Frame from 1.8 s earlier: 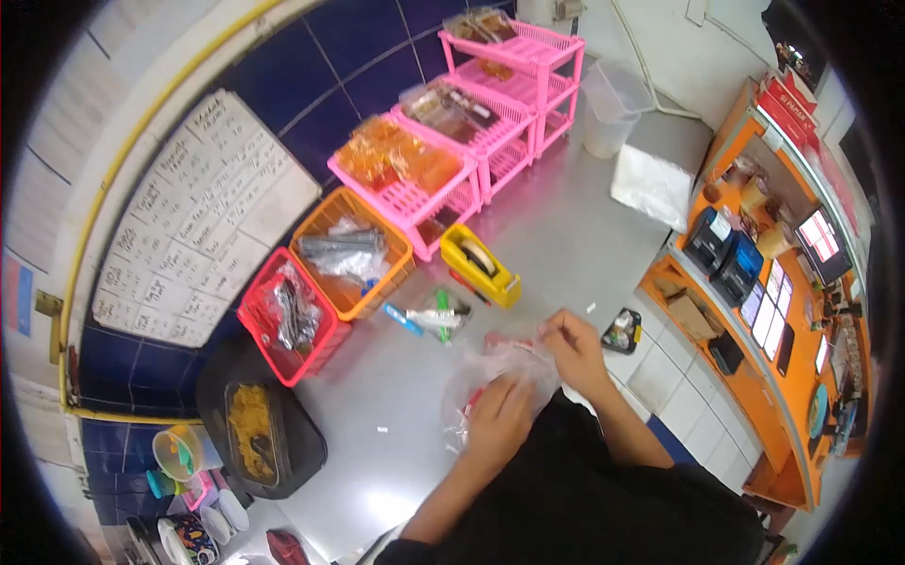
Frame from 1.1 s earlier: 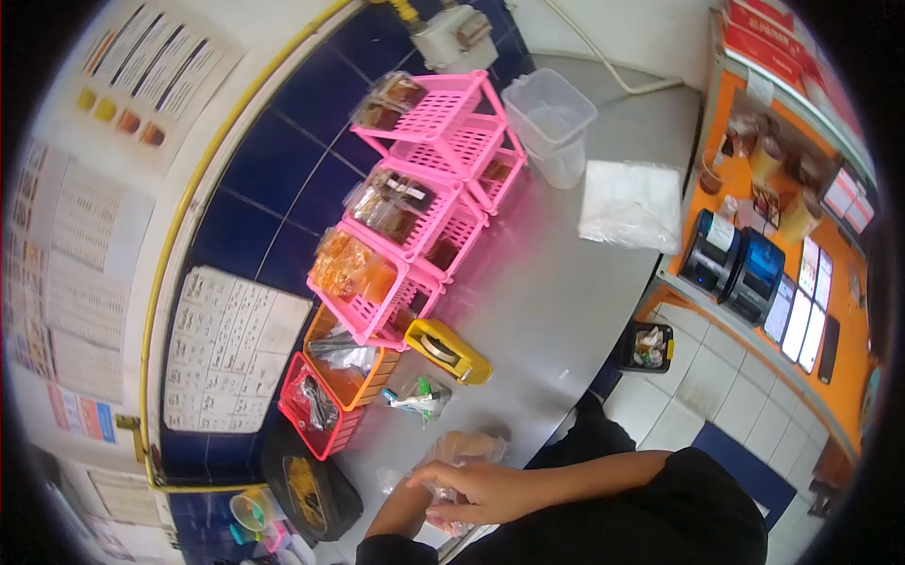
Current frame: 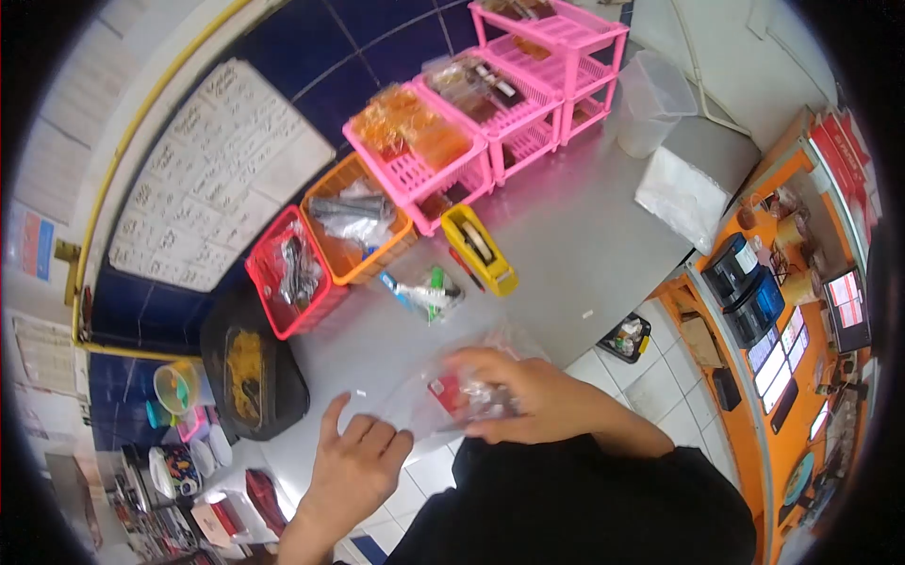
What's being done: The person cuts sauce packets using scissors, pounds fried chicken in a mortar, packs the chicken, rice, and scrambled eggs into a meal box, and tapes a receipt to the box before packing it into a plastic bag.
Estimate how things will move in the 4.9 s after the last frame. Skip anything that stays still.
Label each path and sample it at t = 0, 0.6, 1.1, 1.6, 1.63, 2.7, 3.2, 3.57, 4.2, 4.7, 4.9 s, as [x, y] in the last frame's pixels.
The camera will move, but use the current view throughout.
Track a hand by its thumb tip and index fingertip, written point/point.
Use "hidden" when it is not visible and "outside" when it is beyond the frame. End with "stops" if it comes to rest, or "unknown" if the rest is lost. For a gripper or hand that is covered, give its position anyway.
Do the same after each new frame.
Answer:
clear plastic bag: [467, 384] [455, 381] [451, 374] [465, 390] [465, 399] [515, 349] [529, 369] [512, 361] [525, 347] stops
red meal box: [464, 391] [469, 371] [443, 388] [471, 417] [473, 425] [500, 354] [512, 352] [507, 345] [505, 357] stops
thin white cable tie: hidden hidden hidden hidden hidden hidden [495, 325] [503, 341] [516, 368] stops
left hand: [397, 459]/[399, 448] [464, 372]/[451, 367] [456, 358]/[446, 347] [465, 434]/[430, 392] [470, 436]/[439, 392] [396, 289]/[389, 291] [471, 343]/[470, 340] [503, 378]/[505, 366] [516, 372]/[521, 375] [519, 367]/[522, 367] [524, 370]/[526, 370]
right hand: [475, 416]/[459, 351] [423, 438]/[401, 401] [447, 391]/[439, 346] [483, 325]/[447, 340] [479, 329]/[444, 342] [521, 347]/[527, 324] [540, 384]/[532, 361] [536, 364]/[528, 352] [532, 355]/[523, 359] stops

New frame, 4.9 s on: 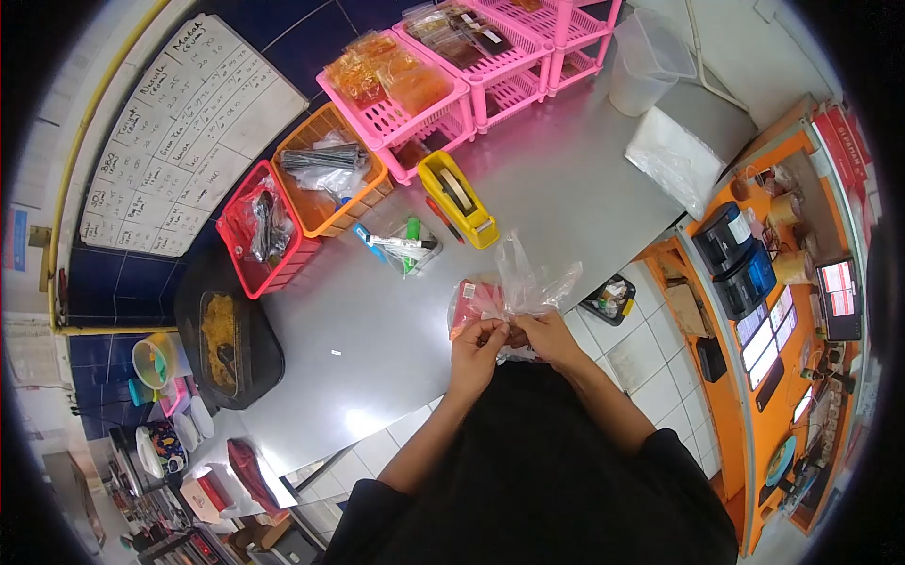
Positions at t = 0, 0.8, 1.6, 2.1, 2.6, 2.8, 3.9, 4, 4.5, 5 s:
clear plastic bag: [511, 301] [511, 300] [517, 296] [510, 300] [614, 262] [616, 206] hidden hidden hidden hidden
red meal box: [485, 311] [486, 310] [494, 308] [493, 309] [586, 251] [607, 199] hidden hidden hidden hidden
red cloth: [249, 473] [249, 473] [249, 473] [249, 473] [249, 473] [249, 473] [249, 473] [249, 473] [260, 477] outside
left hand: [505, 327]/[507, 328] [498, 322]/[502, 321] [507, 332]/[502, 325] [494, 330]/[490, 329] [536, 275]/[534, 265] [510, 293]/[502, 281] [565, 554]/[575, 551] [560, 547]/[571, 544] outside outside
right hand: [514, 316]/[504, 320] [514, 315]/[504, 321] [513, 312]/[505, 317] [509, 328]/[508, 317] [611, 276]/[608, 257] [624, 248]/[626, 225] [439, 395]/[437, 364] [413, 409]/[409, 381] [256, 498]/[243, 478] outside

